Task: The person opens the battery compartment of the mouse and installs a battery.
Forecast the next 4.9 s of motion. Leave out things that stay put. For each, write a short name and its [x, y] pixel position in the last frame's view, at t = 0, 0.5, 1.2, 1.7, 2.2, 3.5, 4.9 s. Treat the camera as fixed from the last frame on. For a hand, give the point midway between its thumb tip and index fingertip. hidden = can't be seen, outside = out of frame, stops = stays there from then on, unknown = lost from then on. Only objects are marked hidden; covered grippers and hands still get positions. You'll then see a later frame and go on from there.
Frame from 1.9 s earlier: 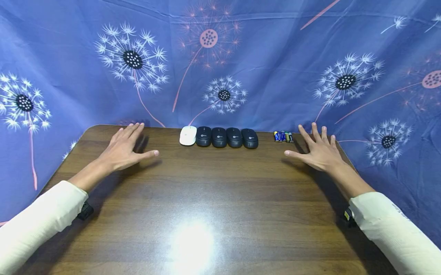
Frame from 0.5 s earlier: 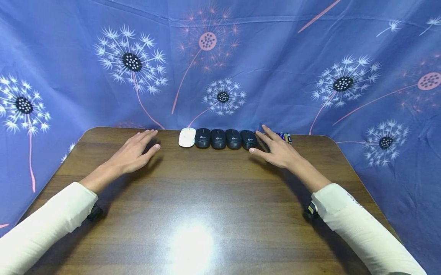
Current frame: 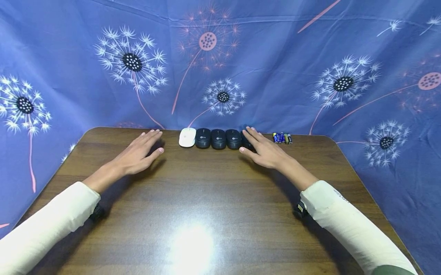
white wireless mouse: [187, 137] [187, 137] [187, 137] [187, 137] [188, 138] [186, 145] [189, 162]
left hand: [164, 141] [167, 143] [174, 144] unknown
right hand: [247, 140] [231, 143] [211, 147] [198, 147] [193, 148] [190, 160] [196, 180]

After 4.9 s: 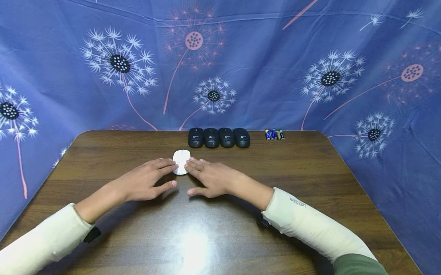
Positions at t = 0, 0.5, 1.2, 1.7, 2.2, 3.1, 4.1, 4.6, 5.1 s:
white wireless mouse: [181, 162] [182, 163] [184, 163] [183, 164] [186, 164] [190, 171] [186, 173] stops
white battery cover: hidden hidden hidden hidden hidden [192, 161] [188, 160] [190, 152] [198, 144]
left hand: [180, 175] [180, 169] [183, 166] [182, 165] [184, 165] [192, 166] [187, 168] stops
right hand: [188, 180] [192, 169] [191, 164] [190, 164] [192, 163] [197, 168] [190, 166] [192, 155] [200, 147]

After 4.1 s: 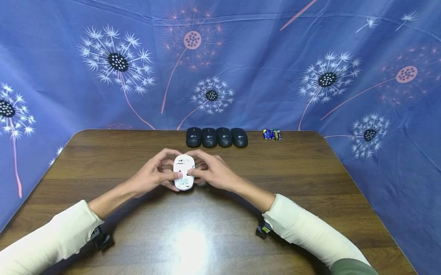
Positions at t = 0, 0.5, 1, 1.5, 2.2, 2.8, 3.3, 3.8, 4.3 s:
white battery cover: [186, 160] [188, 151] [196, 143] [209, 152] [228, 155] [242, 157] [259, 159] [271, 154] [278, 156]
right hand: [187, 165] [190, 154] [198, 146] [211, 155] [231, 157] [246, 161] [262, 162] [274, 157] [282, 157]

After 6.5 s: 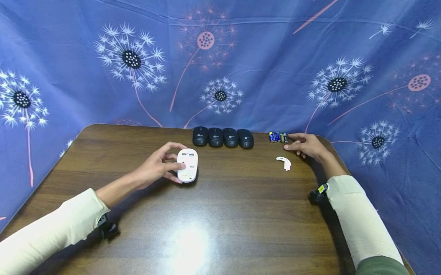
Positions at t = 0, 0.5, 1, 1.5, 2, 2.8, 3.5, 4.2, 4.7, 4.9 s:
black and silver battery: [286, 138] [286, 138] [287, 138] [294, 138] [298, 138] [295, 136] [271, 141] [249, 146] [235, 151] [231, 151]
right hand: [292, 141] [290, 138] [290, 139] [299, 137] [303, 137] [297, 137] [275, 141] [252, 146] [238, 151] [233, 152]

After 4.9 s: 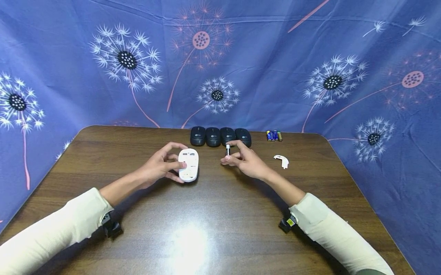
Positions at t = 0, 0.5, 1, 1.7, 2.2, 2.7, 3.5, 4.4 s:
black and silver battery: [228, 150] [219, 152] [209, 151] [198, 152] [195, 158] [196, 162] [196, 163] [189, 164]
right hand: [230, 151] [221, 153] [210, 153] [198, 153] [195, 157] [195, 157] [197, 160] [194, 168]

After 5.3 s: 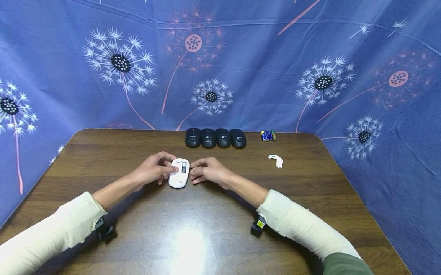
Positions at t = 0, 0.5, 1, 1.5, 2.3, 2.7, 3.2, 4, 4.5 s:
black wireless mouse: [238, 138] [238, 138] [238, 138] [238, 138] [238, 138] [238, 138] [237, 139] [239, 142] [240, 151]
left hand: [180, 165] [179, 157] [196, 154] [208, 150] [232, 144] [238, 143] [241, 145] [243, 150] [241, 159]
right hand: [193, 171] [203, 168] [213, 160] [227, 156] [242, 149] [245, 147] [244, 146] [247, 149] [247, 158]

